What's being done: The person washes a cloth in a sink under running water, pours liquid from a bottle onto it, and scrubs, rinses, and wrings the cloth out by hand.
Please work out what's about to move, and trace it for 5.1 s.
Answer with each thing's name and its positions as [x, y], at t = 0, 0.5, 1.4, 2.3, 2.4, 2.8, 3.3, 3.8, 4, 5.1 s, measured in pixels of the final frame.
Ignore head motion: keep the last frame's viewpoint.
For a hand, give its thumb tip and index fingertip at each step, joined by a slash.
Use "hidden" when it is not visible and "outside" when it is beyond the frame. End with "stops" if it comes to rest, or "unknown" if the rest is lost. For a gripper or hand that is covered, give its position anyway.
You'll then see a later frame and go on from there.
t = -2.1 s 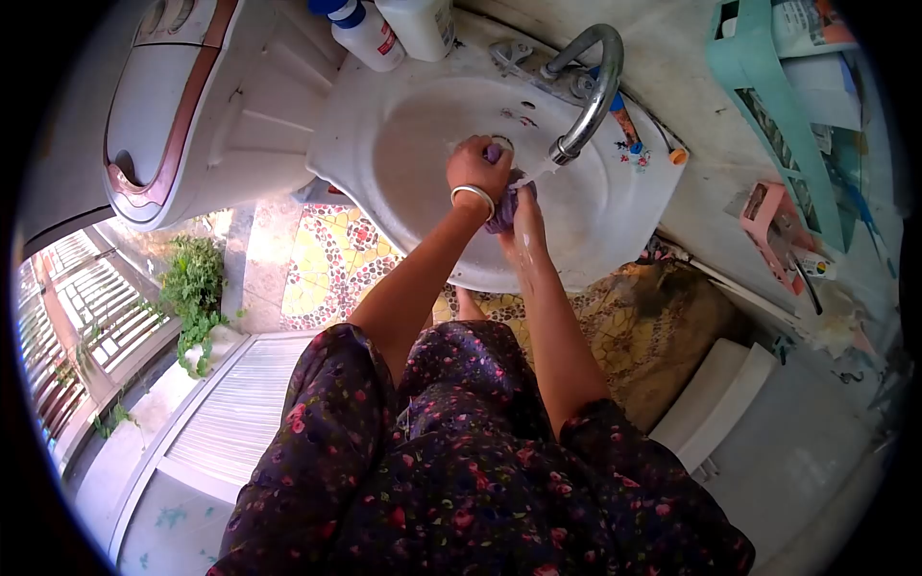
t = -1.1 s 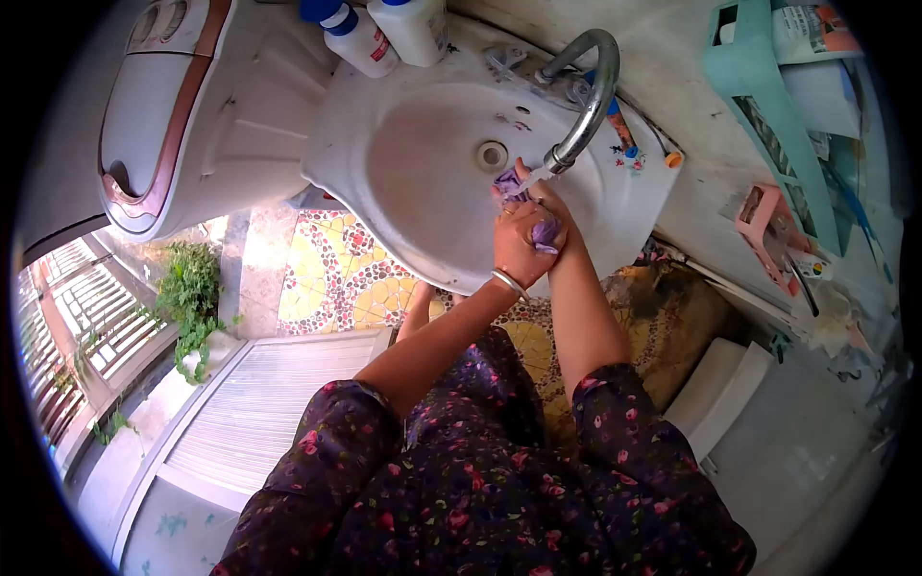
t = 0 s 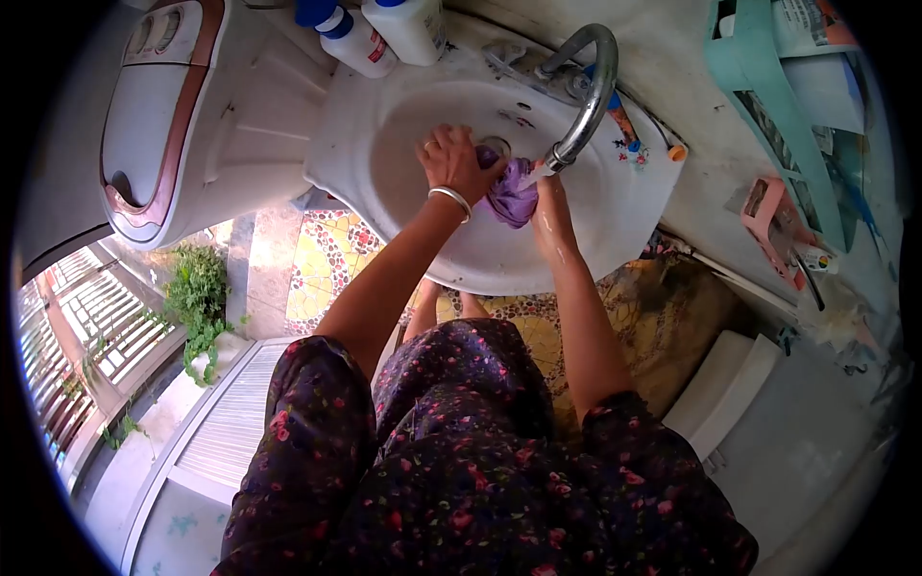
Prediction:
purple cloth: [510, 192] [519, 193] [519, 178] [522, 178] [525, 176] [506, 175] [508, 177] [516, 183] [530, 170] [511, 168]
left hand: [497, 151]/[470, 125] [490, 199]/[484, 181] [518, 170]/[502, 159] [535, 173]/[524, 163] [543, 191]/[534, 183] [487, 133]/[464, 133] [567, 214]/[556, 211] [519, 151]/[507, 155] [544, 192]/[534, 182] [512, 187]/[492, 171]
right hand: [535, 165]/[525, 164] [570, 192]/[558, 166] [534, 185]/[521, 195] [536, 181]/[516, 173] [538, 170]/[513, 166] [542, 171]/[534, 161] [531, 158]/[503, 164] [529, 167]/[520, 156] [544, 161]/[527, 159] [535, 165]/[531, 169]

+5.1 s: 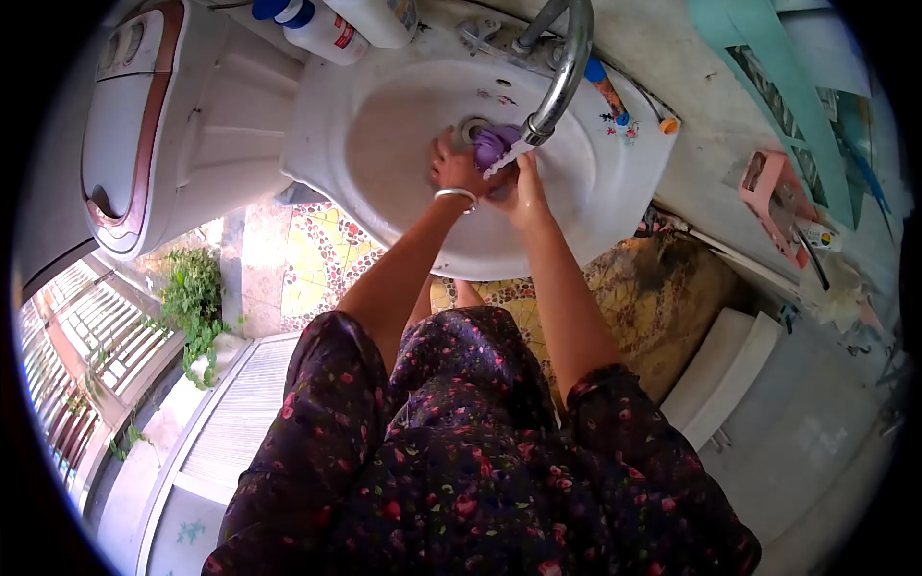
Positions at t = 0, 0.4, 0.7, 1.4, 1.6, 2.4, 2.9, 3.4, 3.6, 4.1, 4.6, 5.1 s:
purple cloth: [494, 148] [493, 168] [497, 151] [511, 154] [494, 155] [481, 179] [499, 159] [501, 166] [494, 167] [482, 158] [488, 148] [489, 174]
left hand: [496, 168]/[474, 152] [499, 135]/[480, 133] [503, 145]/[488, 133] [534, 174]/[514, 158] [516, 144]/[495, 134] [496, 134]/[470, 121] [529, 192]/[520, 187] [535, 208]/[522, 204] [484, 129]/[473, 135] [509, 165]/[494, 171] [457, 124]/[430, 122] [502, 139]/[485, 131]
right hand: [518, 144]/[515, 149] [504, 159]/[485, 156] [515, 156]/[489, 158] [520, 146]/[492, 144] [515, 156]/[499, 155] [519, 156]/[496, 159] [528, 136]/[500, 143] [519, 139]/[495, 156] [509, 154]/[493, 144] [520, 150]/[505, 152] [528, 155]/[552, 156] [504, 164]/[487, 166]

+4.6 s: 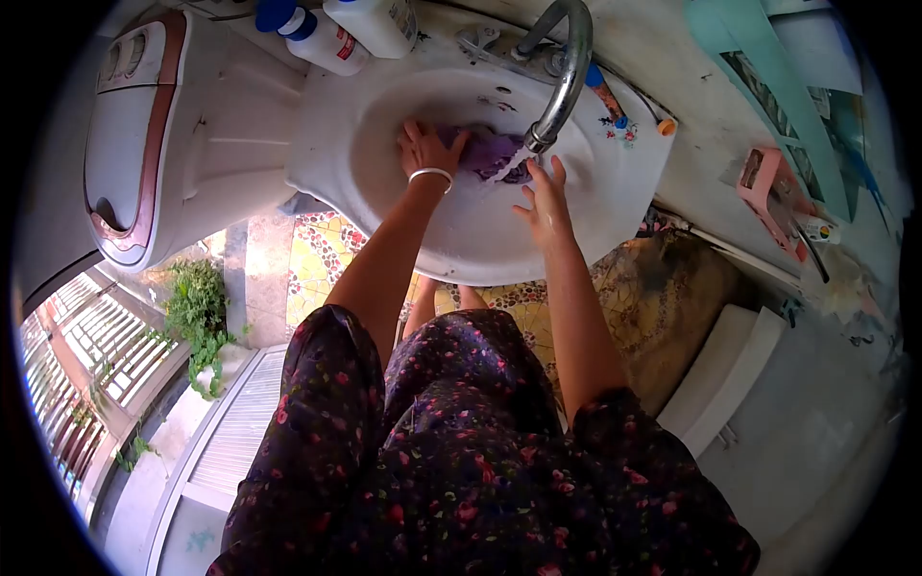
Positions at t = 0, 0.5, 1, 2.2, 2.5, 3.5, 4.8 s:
purple cloth: [490, 154] [492, 179] [483, 179] [493, 177] [490, 188] [492, 194] [517, 171]
left hand: [458, 130]/[432, 130] [504, 145]/[487, 138] [467, 129]/[454, 130] [506, 150]/[497, 156] [541, 201]/[524, 200] [491, 139]/[481, 148] [545, 202]/[530, 194]
right hand: [530, 160]/[553, 160] [507, 170]/[489, 171] [510, 155]/[501, 158] [515, 163]/[494, 170] [523, 158]/[504, 167] [510, 172]/[488, 169] [519, 131]/[488, 137]

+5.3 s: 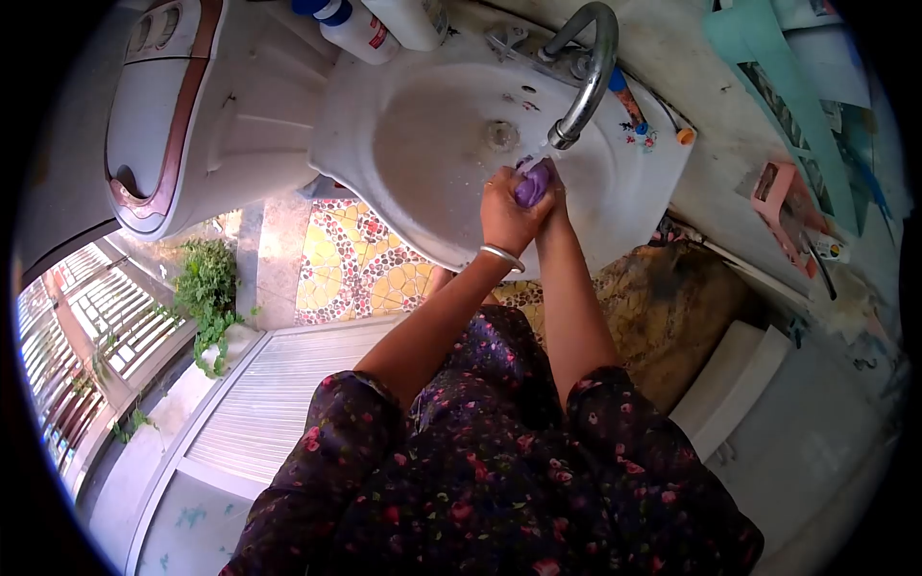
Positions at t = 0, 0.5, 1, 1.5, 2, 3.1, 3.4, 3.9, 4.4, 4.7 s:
purple cloth: [532, 183] [512, 145] [523, 170] [515, 168] [518, 172] [502, 186] [492, 155] [542, 204] [511, 168] [533, 162]
left hand: [545, 178]/[522, 176] [491, 156]/[469, 142] [524, 146]/[509, 146] [518, 161]/[508, 160] [563, 205]/[550, 200] [506, 122]/[497, 129] [447, 144]/[435, 152] [512, 135]/[517, 123] [474, 144]/[445, 109] [519, 170]/[502, 158]
right hand: [543, 160]/[525, 163] [538, 165]/[547, 177] [527, 162]/[520, 155] [528, 161]/[507, 165] [541, 166]/[514, 170] [514, 162]/[500, 159] [555, 169]/[546, 173] [574, 204]/[553, 185] [555, 147]/[573, 132] [520, 159]/[516, 162]

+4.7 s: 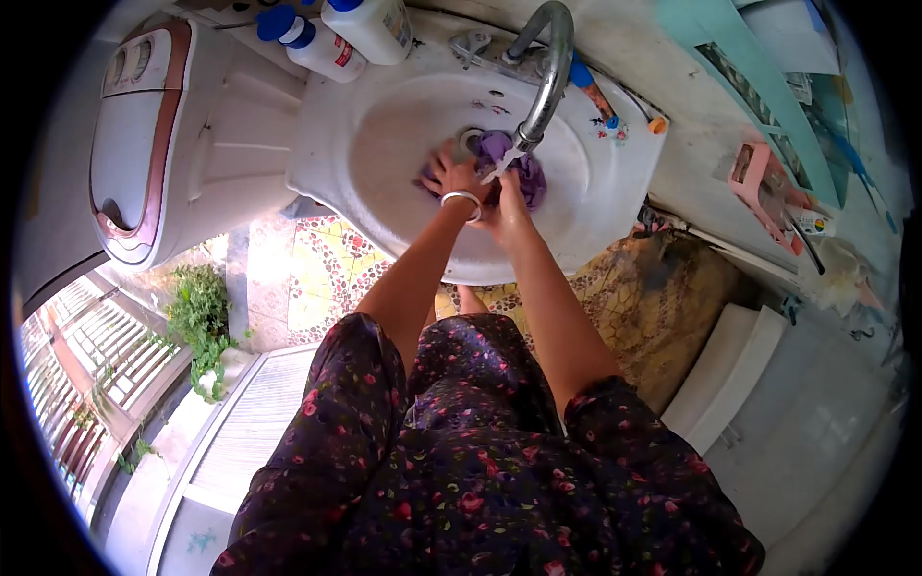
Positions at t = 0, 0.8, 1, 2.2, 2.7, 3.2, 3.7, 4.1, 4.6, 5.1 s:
purple cloth: [507, 166] [484, 158] [497, 157] [489, 170] [505, 161] [499, 160] [484, 180] [474, 183] [501, 158] [498, 166]
left hand: [493, 174]/[476, 164] [467, 145]/[444, 138] [502, 173]/[481, 155] [499, 157]/[485, 151] [539, 188]/[526, 175] [539, 198]/[523, 176] [470, 134]/[459, 143] [472, 137]/[460, 140] [530, 191]/[517, 178] [546, 208]/[533, 195]
right hand: [493, 164]/[490, 167] [499, 162]/[521, 162] [511, 146]/[505, 148] [506, 154]/[481, 154] [524, 139]/[500, 148] [510, 166]/[493, 164] [496, 156]/[478, 159] [496, 162]/[472, 162] [523, 124]/[496, 146] [514, 154]/[495, 155]

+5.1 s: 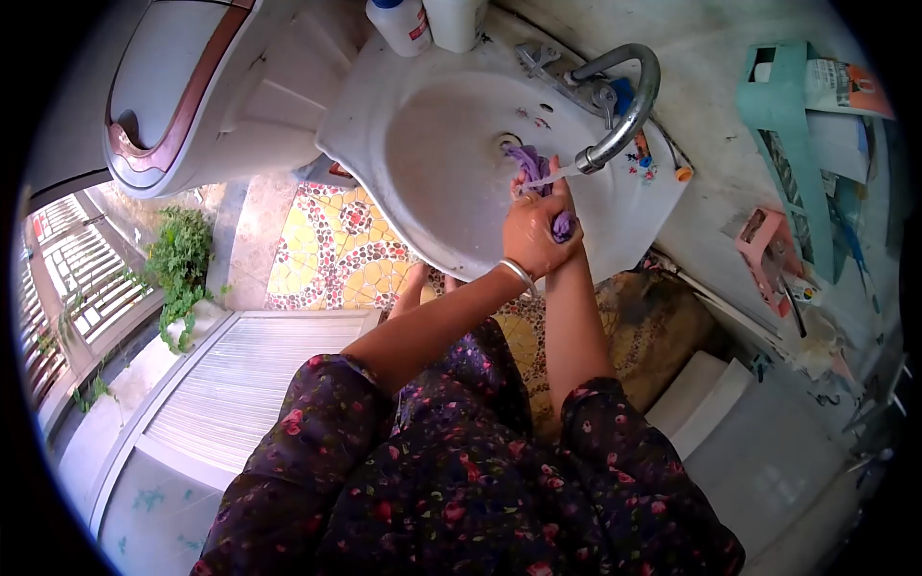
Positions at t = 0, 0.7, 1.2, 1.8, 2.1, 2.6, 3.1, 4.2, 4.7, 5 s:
purple cloth: [536, 177] [513, 183] [516, 185] [526, 181] [539, 177] [509, 163] [534, 194] [526, 183] [521, 160] [541, 184]
left hand: [576, 227]/[565, 212] [508, 131]/[494, 121] [556, 213]/[549, 198] [542, 161]/[526, 162] [555, 184]/[540, 181] [461, 168]/[447, 148] [550, 212]/[537, 196] [549, 179]/[532, 179] [516, 172]/[501, 158] [567, 182]/[544, 180]
right hand: [550, 169]/[531, 166] [553, 175]/[532, 168] [544, 154]/[529, 162] [543, 172]/[523, 162] [568, 163]/[539, 161] [550, 129]/[566, 122] [563, 174]/[527, 168] [546, 174]/[521, 166] [548, 158]/[535, 165] [545, 170]/[524, 173]

